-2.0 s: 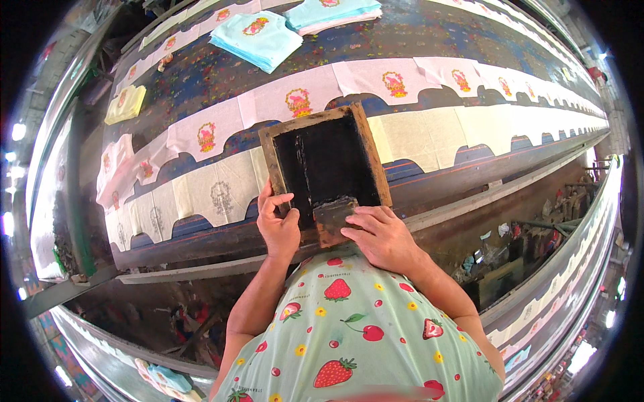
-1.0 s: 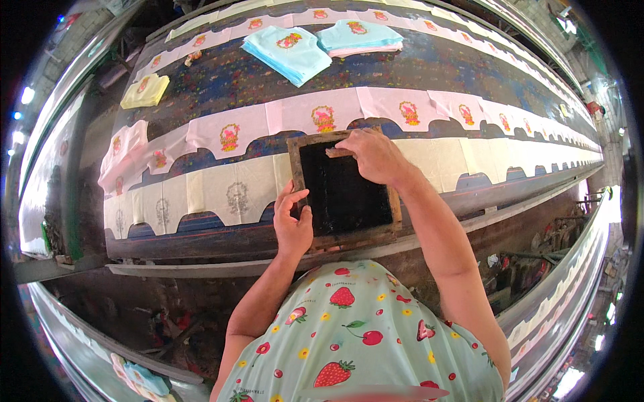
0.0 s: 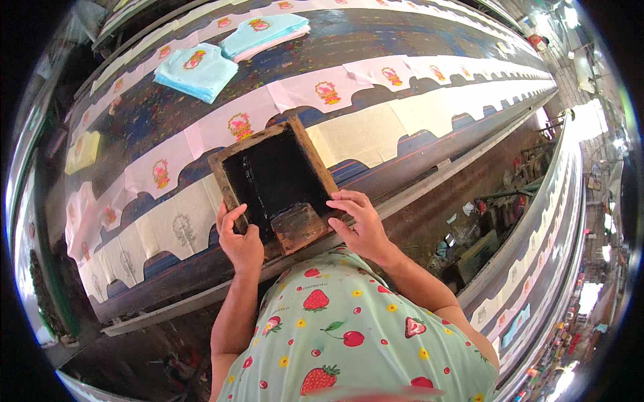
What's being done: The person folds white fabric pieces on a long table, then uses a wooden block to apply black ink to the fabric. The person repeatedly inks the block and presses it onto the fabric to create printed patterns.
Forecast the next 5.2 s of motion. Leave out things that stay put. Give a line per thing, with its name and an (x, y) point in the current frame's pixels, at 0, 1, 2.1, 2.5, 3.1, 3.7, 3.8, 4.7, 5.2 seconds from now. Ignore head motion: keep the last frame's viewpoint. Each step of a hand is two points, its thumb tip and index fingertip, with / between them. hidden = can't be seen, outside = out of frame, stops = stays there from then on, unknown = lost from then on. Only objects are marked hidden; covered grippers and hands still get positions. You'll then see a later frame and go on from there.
wooden screen printing frame: (276, 183) (368, 145) (366, 147) (368, 148) (366, 149) (372, 145) (372, 145) (431, 119) (431, 121)
small wooden squeegee: (299, 227) (390, 184) (392, 176) (386, 156) (375, 152) (391, 184) (393, 184) (449, 153) (449, 152)
left hand: (249, 227)/(244, 207) (341, 184)/(341, 170) (345, 184)/(344, 168) (340, 176)/(334, 160) (341, 178)/(335, 161) (343, 184)/(341, 164) (344, 183)/(343, 164) (412, 150)/(416, 139) (412, 152)/(414, 141)
right hand: (331, 223)/(328, 205) (420, 183)/(419, 171) (406, 185)/(395, 178) (399, 152)/(383, 153) (388, 154)/(373, 148) (413, 183)/(413, 167) (416, 181)/(416, 165) (468, 152)/(467, 142) (469, 148)/(469, 140)

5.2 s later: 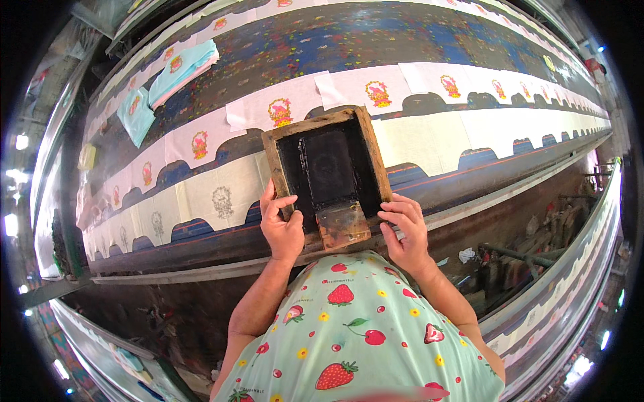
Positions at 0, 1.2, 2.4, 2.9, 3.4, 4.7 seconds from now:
wooden screen printing frame: (327, 176) (334, 176) (339, 170) (422, 152) (431, 152) (431, 153)
small wooden squeegee: (343, 225) (330, 155) (352, 221) (436, 197) (444, 196) (431, 121)
left hand: (296, 212)/(294, 201) (300, 203)/(298, 192) (303, 207)/(303, 190) (388, 184)/(393, 171) (396, 185)/(399, 172) (400, 178)/(398, 160)
right hand: (382, 225)/(381, 215) (342, 156)/(325, 158) (389, 221)/(393, 201) (465, 201)/(466, 186) (474, 197)/(476, 185) (440, 126)/(427, 122)

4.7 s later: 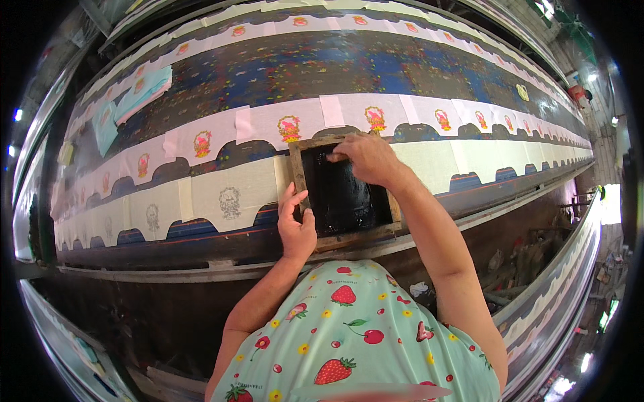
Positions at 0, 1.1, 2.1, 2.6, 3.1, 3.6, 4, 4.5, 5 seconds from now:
wooden screen printing frame: (344, 189) (344, 184) (423, 174) (427, 175) (427, 176) (426, 175) (431, 174) (463, 165) (473, 167)
small wooden squeegee: (344, 156) (355, 231) (440, 211) (440, 207) (426, 144) (436, 202) (443, 211) (470, 203) (493, 196)
left hand: (309, 212)/(306, 194) (307, 216)/(310, 198) (396, 201)/(401, 187) (402, 200)/(406, 187) (398, 193)/(398, 178) (401, 194)/(397, 176) (398, 199)/(401, 180) (438, 190)/(442, 178) (456, 188)/(460, 176)
right hand: (353, 160)/(340, 156) (386, 229)/(391, 212) (447, 226)/(445, 213) (451, 213)/(441, 204) (436, 148)/(423, 141) (447, 209)/(434, 196) (454, 220)/(455, 202) (489, 203)/(491, 191) (498, 210)/(501, 199)

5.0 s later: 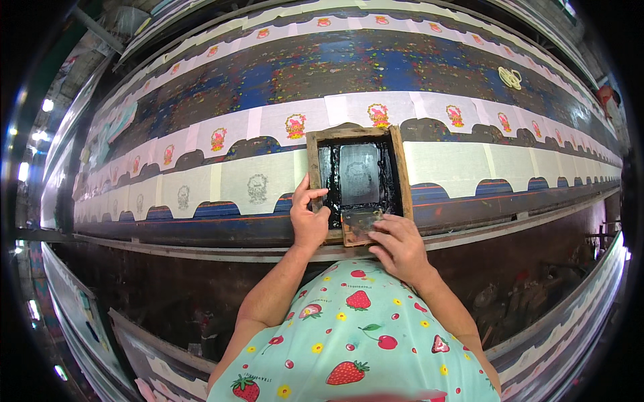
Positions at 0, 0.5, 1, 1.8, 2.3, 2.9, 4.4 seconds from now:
wooden screen printing frame: (358, 182) (360, 182) (362, 183) (361, 184) (371, 178) (449, 177) (453, 180)
small wooden squeegee: (361, 227) (360, 225) (356, 152) (361, 226) (376, 227) (456, 216) (455, 154)
left hand: (323, 208)/(325, 194) (328, 207)/(328, 194) (330, 202)/(328, 186) (332, 206)/(326, 185) (335, 208)/(337, 191) (417, 201)/(422, 186) (426, 201)/(430, 189)
right hand: (375, 248)/(374, 233) (371, 234)/(358, 221) (373, 155)/(359, 150) (373, 240)/(357, 222) (414, 225)/(417, 210) (483, 218)/(485, 206) (467, 158)/(456, 153)

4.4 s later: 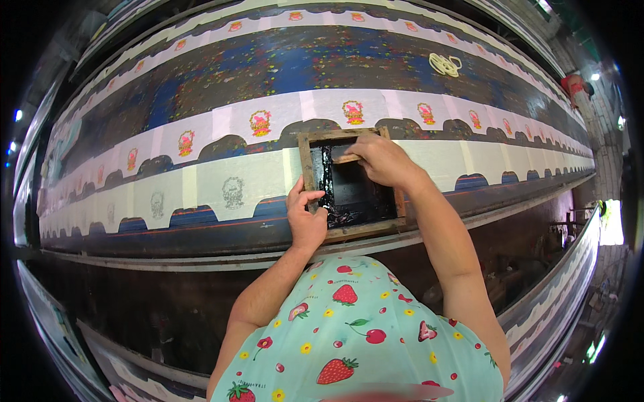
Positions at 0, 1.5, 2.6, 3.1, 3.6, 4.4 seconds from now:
wooden screen printing frame: (351, 184) (383, 172) (426, 171) (433, 174) (437, 174) (430, 175)
small wooden squeegee: (348, 156) (393, 219) (449, 208) (453, 191) (449, 183) (440, 185)
left hand: (320, 209)/(322, 196) (347, 200)/(350, 184) (399, 192)/(401, 176) (400, 185)/(398, 169) (406, 186)/(406, 171) (400, 190)/(404, 179)
right hand: (363, 160)/(350, 154) (420, 220)/(422, 207) (449, 221)/(448, 209) (458, 187)/(454, 185) (458, 177)/(452, 176) (448, 191)/(437, 184)

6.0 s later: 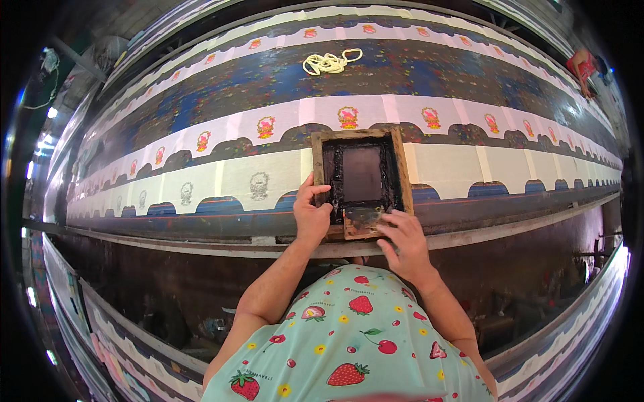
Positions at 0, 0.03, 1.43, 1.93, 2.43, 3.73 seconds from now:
wooden screen printing frame: (361, 181) (362, 180) (364, 182) (364, 181) (384, 172) (446, 176)
small wooden squeegee: (363, 222) (363, 222) (363, 166) (363, 221) (389, 220) (456, 210)
left hand: (326, 206)/(328, 188) (325, 206)/(328, 187) (330, 198)/(329, 183) (334, 204)/(330, 182) (346, 201)/(349, 183) (417, 199)/(422, 186)
right hand: (382, 242)/(382, 228) (378, 244)/(376, 230) (376, 170)/(361, 163) (369, 236)/(361, 221) (423, 222)/(425, 208) (463, 219)/(455, 206)

